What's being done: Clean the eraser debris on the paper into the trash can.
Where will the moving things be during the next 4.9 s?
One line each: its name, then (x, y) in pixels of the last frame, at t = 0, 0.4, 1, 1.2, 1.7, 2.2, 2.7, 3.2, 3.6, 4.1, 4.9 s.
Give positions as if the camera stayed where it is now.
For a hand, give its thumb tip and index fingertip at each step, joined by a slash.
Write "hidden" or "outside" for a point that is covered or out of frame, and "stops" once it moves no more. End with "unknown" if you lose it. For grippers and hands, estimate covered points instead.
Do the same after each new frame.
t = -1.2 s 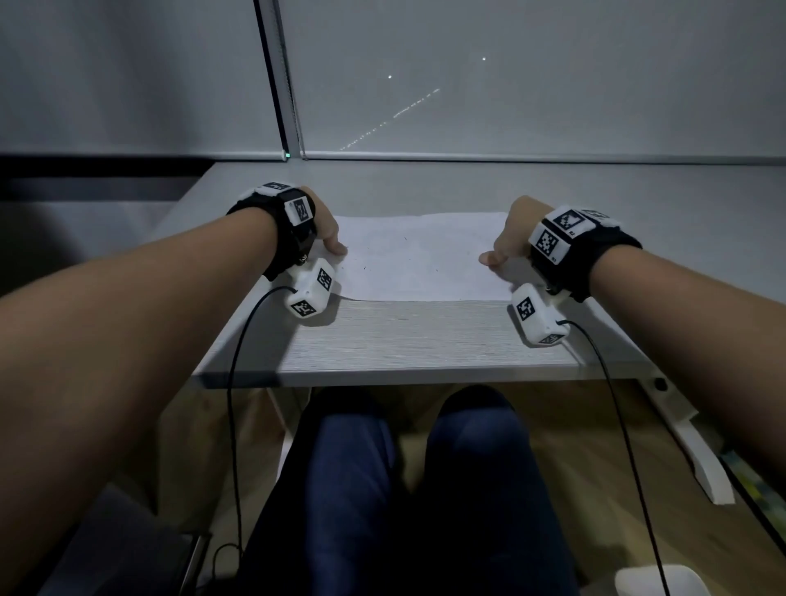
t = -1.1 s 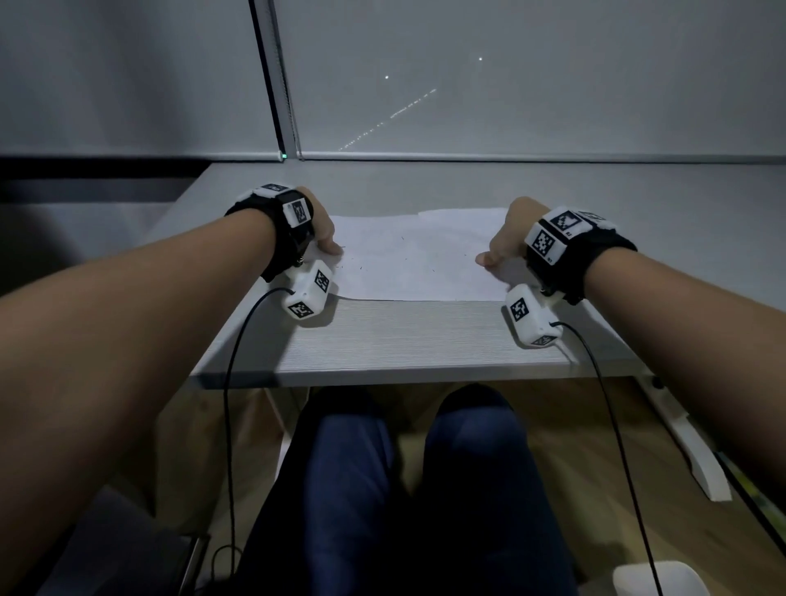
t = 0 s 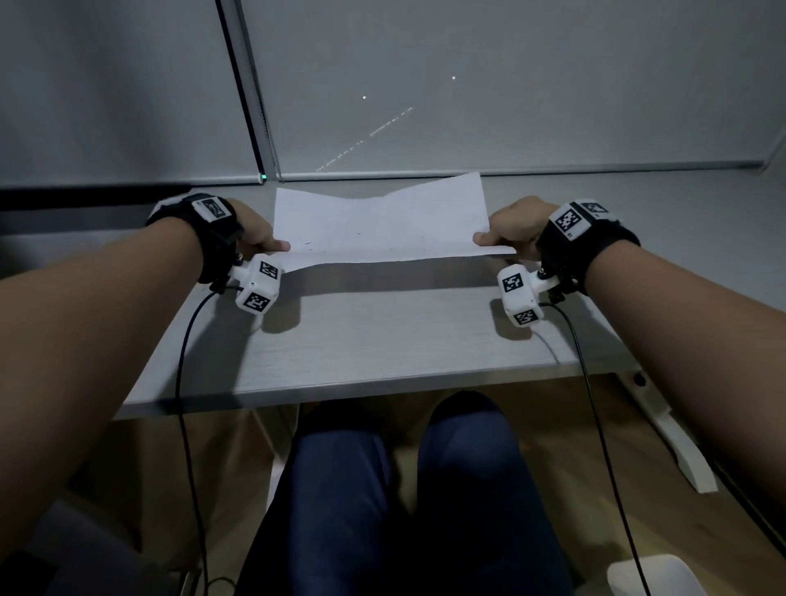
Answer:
white sheet of paper: (382, 230) (513, 225) outside outside (681, 540) (657, 581) (649, 583) (643, 577) (628, 564) (627, 563) (649, 590)
left hand: (284, 251)/(261, 255) (409, 243)/(379, 245) outside/(745, 367) outside/(756, 445) (571, 483)/(560, 468) (570, 521)/(569, 515) (600, 561)/(571, 533) (575, 517)/(570, 513) (575, 513)/(558, 492) (577, 513)/(564, 498) (599, 530)/(613, 538)
right hand: (476, 245)/(494, 251) (623, 257)/(647, 258) outside outside outside outside (614, 561)/(590, 564) (666, 591)/outside outside (659, 582)/(612, 560) outside

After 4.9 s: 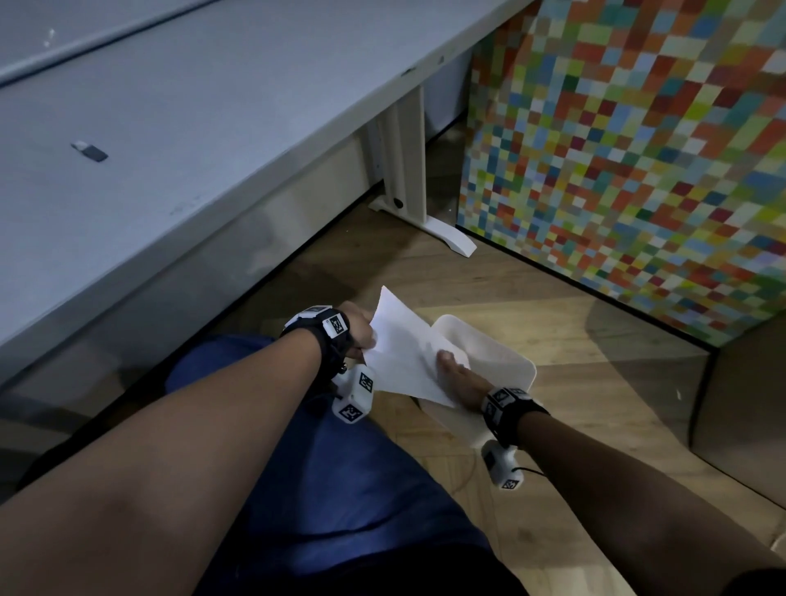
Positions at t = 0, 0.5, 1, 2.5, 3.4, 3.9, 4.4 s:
white sheet of paper: (415, 356) (416, 362) (412, 361) (406, 350) (162, 97) outside outside
left hand: (367, 345)/(379, 342) (362, 348)/(384, 332) (361, 349)/(377, 326) (360, 338)/(347, 322) outside outside outside
right hand: (435, 358)/(445, 356) (406, 331)/(403, 329) (404, 348)/(401, 354) (459, 380)/(467, 382) (345, 77)/(351, 81) (51, 182)/(66, 156) (12, 213)/(47, 176)

